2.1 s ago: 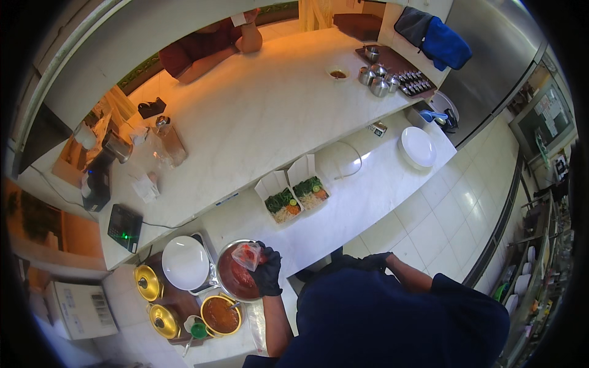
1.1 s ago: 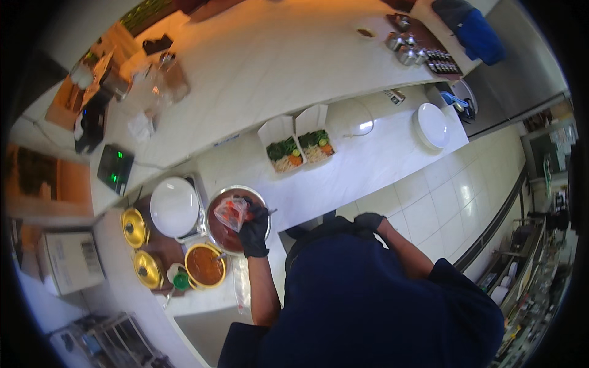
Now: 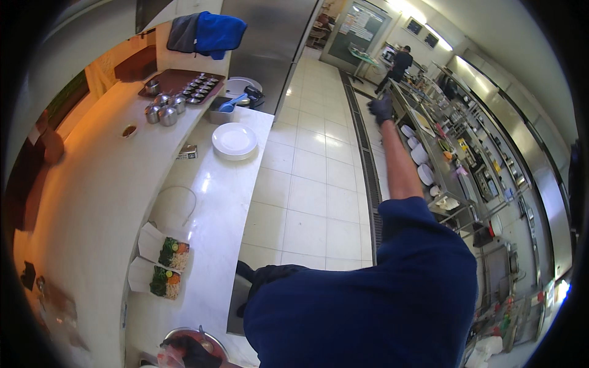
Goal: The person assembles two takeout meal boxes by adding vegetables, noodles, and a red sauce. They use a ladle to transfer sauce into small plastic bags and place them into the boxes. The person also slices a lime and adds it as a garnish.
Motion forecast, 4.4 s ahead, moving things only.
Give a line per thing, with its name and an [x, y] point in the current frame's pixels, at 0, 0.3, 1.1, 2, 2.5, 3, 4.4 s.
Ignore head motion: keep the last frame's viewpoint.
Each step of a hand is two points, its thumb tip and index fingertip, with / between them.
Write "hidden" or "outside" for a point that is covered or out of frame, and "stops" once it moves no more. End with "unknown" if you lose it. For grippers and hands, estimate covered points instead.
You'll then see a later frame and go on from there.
small clear plastic bag of red sauce: [170, 356] [170, 347] outside outside outside outside outside
steel sauce ladle: hidden hidden [202, 354] [205, 358] [209, 355] outside [194, 353]
left hand: [174, 329]/[168, 314] [172, 335]/[166, 319] outside outside outside [223, 367]/outside outside
right hand: [367, 99]/[376, 92] [396, 99]/[401, 93] [203, 330]/[197, 320] [199, 327]/[194, 331] [210, 329]/[209, 329] [187, 338]/[191, 338] [199, 325]/[196, 327]

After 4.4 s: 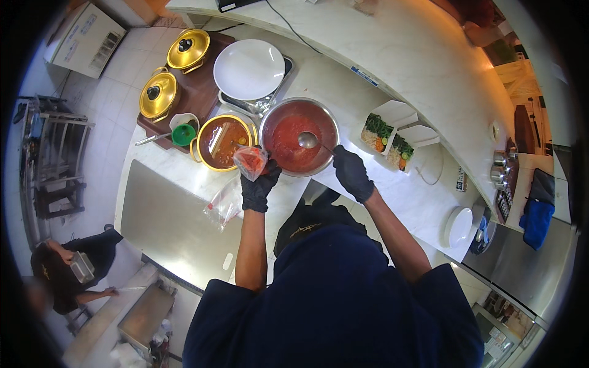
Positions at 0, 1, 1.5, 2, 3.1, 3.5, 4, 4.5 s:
small clear plastic bag of red sauce: [250, 162] [259, 164] [272, 142] [292, 127] [276, 164] [351, 159] [380, 174] [411, 176]
steel sauce ladle: [312, 141] [298, 158] [306, 125] [311, 116] [305, 152] stops
left hand: [245, 155]/[257, 152] [257, 163]/[267, 157] [257, 144]/[270, 138] [265, 130]/[286, 123] [300, 173]/[289, 154] [356, 176]/[352, 152] [375, 168]/[382, 163] [392, 162]/[409, 168]
right hand: [337, 158]/[334, 154] [325, 167]/[322, 165] [352, 148]/[344, 144] [351, 163]/[338, 144] [339, 168]/[347, 153] [371, 172]/[374, 167] [404, 182]/[405, 181] [434, 187]/[431, 188]

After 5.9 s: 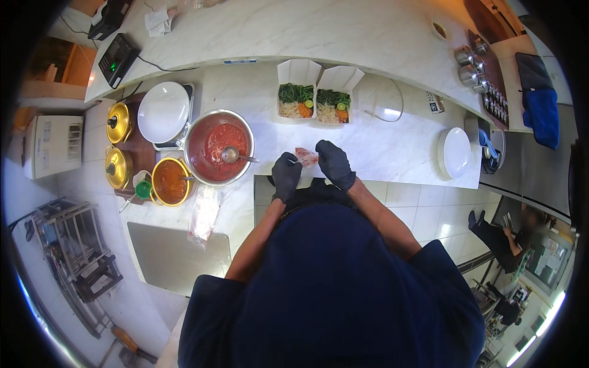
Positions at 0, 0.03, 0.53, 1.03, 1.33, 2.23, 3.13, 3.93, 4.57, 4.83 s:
small clear plastic bag of red sauce: [306, 157] [307, 157] [307, 151] [305, 149] [307, 149] [308, 151] [450, 69] [531, 129] [545, 118] [540, 147]
left hand: [301, 164]/[296, 162] [301, 165]/[296, 162] [305, 155]/[301, 157] [296, 151]/[291, 149] [295, 147]/[291, 147] [303, 146]/[300, 147] [484, 26]/[446, 7] [545, 76]/[523, 69] unknown
right hand: [322, 154]/[321, 149] [322, 153]/[320, 147] [316, 147]/[314, 139] [315, 145]/[318, 143] [320, 144]/[320, 140] [309, 149]/[305, 140] unknown

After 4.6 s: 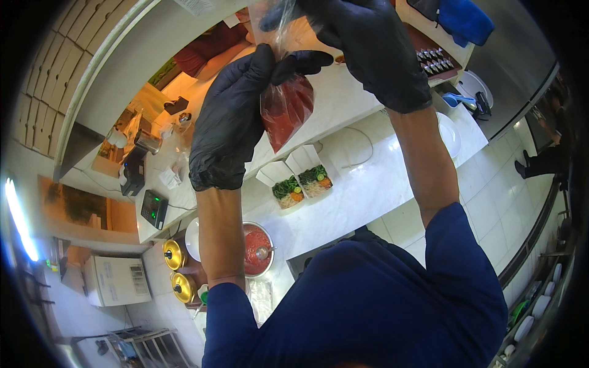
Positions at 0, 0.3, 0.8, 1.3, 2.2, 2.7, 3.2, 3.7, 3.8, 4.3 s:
small clear plastic bag of red sauce: [286, 101] [311, 112] [323, 119] [333, 116] [355, 138] [344, 199] [334, 226] [332, 225] [331, 226] [330, 231]
left hand: [258, 50]/[291, 60] [291, 64]/[317, 70] [307, 78]/[331, 80] [324, 88]/[338, 87] [345, 120]/[354, 122] [343, 183]/[344, 188] [336, 216]/[334, 219] [330, 218]/[331, 220] [329, 219]/[330, 222] [329, 226]/[332, 225]
right hand: outside/[291, 1] outside outside [332, 140]/[344, 105] [358, 149]/[369, 127] [353, 180]/[347, 169] [342, 206]/[336, 205] [336, 203]/[330, 210] [337, 214]/[334, 214] [329, 216]/[333, 217]

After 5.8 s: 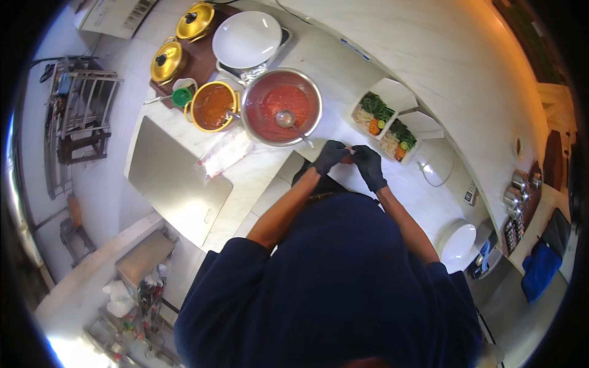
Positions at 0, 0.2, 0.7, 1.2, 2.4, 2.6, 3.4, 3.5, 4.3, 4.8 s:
small clear plastic bag of red sauce: [347, 156] [347, 158] [345, 158] [347, 160] [354, 167] [354, 167] [353, 159] [354, 162] [348, 177] [341, 180]
left hand: [349, 150]/[348, 154] [350, 150]/[346, 154] [350, 151]/[349, 156] [350, 152]/[348, 152] [356, 163]/[351, 162] [356, 163]/[354, 164] [360, 164]/[358, 157] [360, 166]/[359, 159] [354, 178]/[353, 170] [346, 176]/[343, 174]
right hand: [352, 154]/[351, 150] [354, 152]/[352, 149] [350, 157]/[350, 153] [351, 153]/[352, 153] [356, 161]/[355, 160] [358, 160]/[357, 156] [362, 156]/[361, 158] [363, 155]/[363, 157] [360, 157]/[359, 158] [346, 187]/[344, 167]

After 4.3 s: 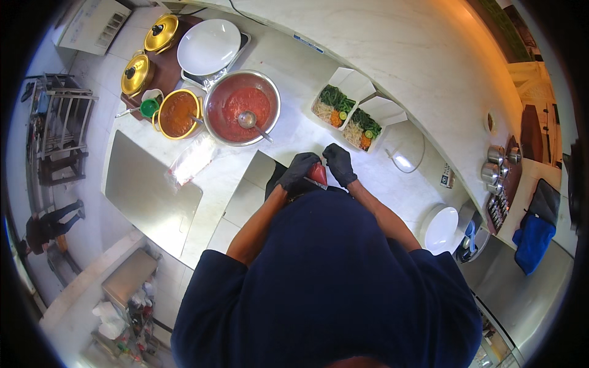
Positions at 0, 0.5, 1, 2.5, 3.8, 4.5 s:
small clear plastic bag of red sauce: [317, 174] [310, 177] [330, 110] [331, 97] [320, 101] [320, 101]
left hand: [321, 172]/[319, 165] [312, 171]/[310, 169] [309, 136]/[311, 136] [329, 112]/[334, 101] [243, 222]/[240, 219] [250, 263]/[247, 260]
right hand: [326, 152]/[325, 152] [313, 181]/[310, 162] [330, 112]/[327, 99] [343, 212]/[341, 210] [347, 223]/[342, 222] [397, 139]/[402, 134]

